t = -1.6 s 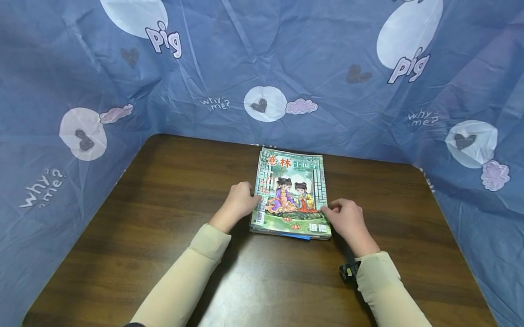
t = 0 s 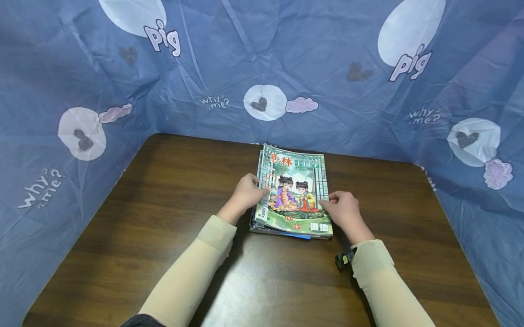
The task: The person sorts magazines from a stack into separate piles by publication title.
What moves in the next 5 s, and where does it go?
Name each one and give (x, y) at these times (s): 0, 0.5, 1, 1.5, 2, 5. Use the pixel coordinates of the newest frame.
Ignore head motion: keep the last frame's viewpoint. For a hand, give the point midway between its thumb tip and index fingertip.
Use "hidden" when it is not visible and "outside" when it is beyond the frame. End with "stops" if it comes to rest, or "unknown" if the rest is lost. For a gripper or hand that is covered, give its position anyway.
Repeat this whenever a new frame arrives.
green magazine with two cartoon girls: (294, 187) (294, 187) (297, 186) (310, 186) (327, 185) (372, 195)
left hand: (261, 186) (261, 185) (265, 185) (274, 184) (293, 184) unknown
right hand: (319, 197) (319, 198) (321, 196) (332, 193) (350, 192) (398, 201)

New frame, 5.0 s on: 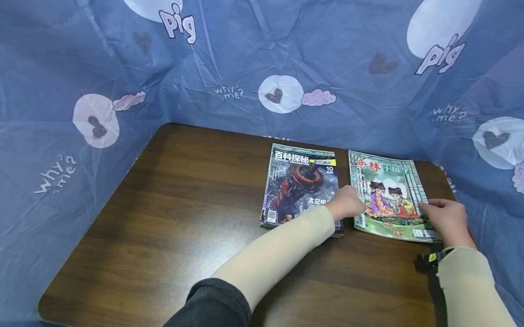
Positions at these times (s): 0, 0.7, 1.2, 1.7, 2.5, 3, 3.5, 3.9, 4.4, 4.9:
right hand: (415, 202) (404, 187) (388, 179) (369, 177) (354, 179) (351, 181) (346, 186) (342, 187) (339, 186) (337, 187)

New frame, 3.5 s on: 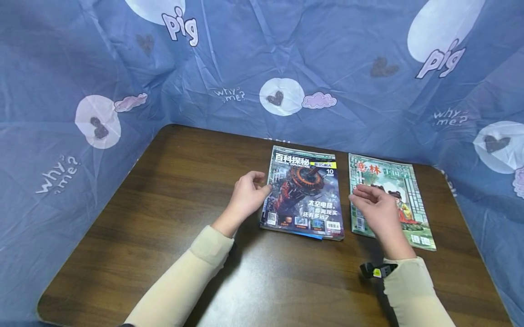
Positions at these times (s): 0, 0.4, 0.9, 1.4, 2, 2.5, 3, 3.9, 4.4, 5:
right hand: (346, 188) (342, 190) (339, 189) (337, 189) (333, 189) (333, 190) (333, 190) (333, 190) (336, 187) (325, 186)

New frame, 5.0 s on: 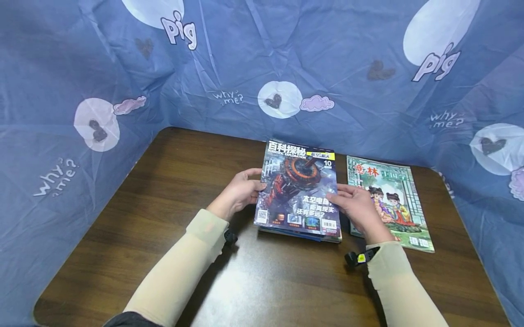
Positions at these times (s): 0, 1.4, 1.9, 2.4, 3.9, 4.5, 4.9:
dark science magazine with space station cover: (298, 185) (250, 178) (232, 172) (222, 167) (215, 166) stops
left hand: (264, 178) (219, 170) (204, 165) (196, 162) (188, 162) (184, 163) (184, 158)
right hand: (324, 188) (277, 180) (260, 172) (250, 170) (241, 170) (243, 171) (246, 169)

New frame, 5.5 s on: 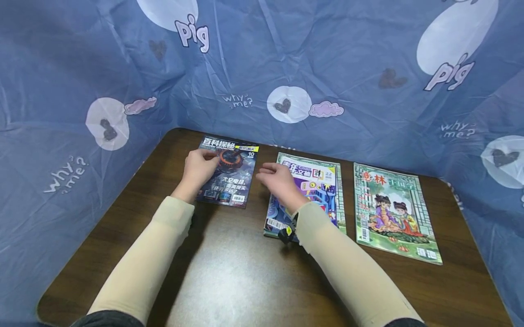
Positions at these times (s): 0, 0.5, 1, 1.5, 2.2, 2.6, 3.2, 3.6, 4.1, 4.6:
left hand: (218, 156) (243, 161) (255, 171) (262, 180) (263, 184) (263, 184) (265, 186) (269, 184) (273, 185) (274, 186)
right hand: (257, 169) (279, 168) (305, 175) (329, 185) (340, 193) (339, 194) (338, 196) (335, 194) stops

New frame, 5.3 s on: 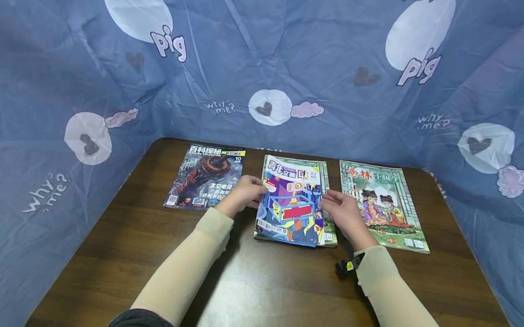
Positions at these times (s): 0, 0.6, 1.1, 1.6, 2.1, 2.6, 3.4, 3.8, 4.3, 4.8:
purple and blue illustrated magazine: (291, 199) (291, 199) (289, 200) (287, 203) (276, 209) (263, 216) (231, 236) (215, 255) (205, 270) (204, 272)
left hand: (265, 187) (264, 190) (262, 190) (260, 192) (248, 197) (235, 204) (206, 222) (194, 236) (184, 248) (179, 250)
right hand: (318, 194) (317, 194) (317, 194) (314, 198) (302, 202) (290, 209) (263, 227) (247, 243) (237, 258) (236, 258)

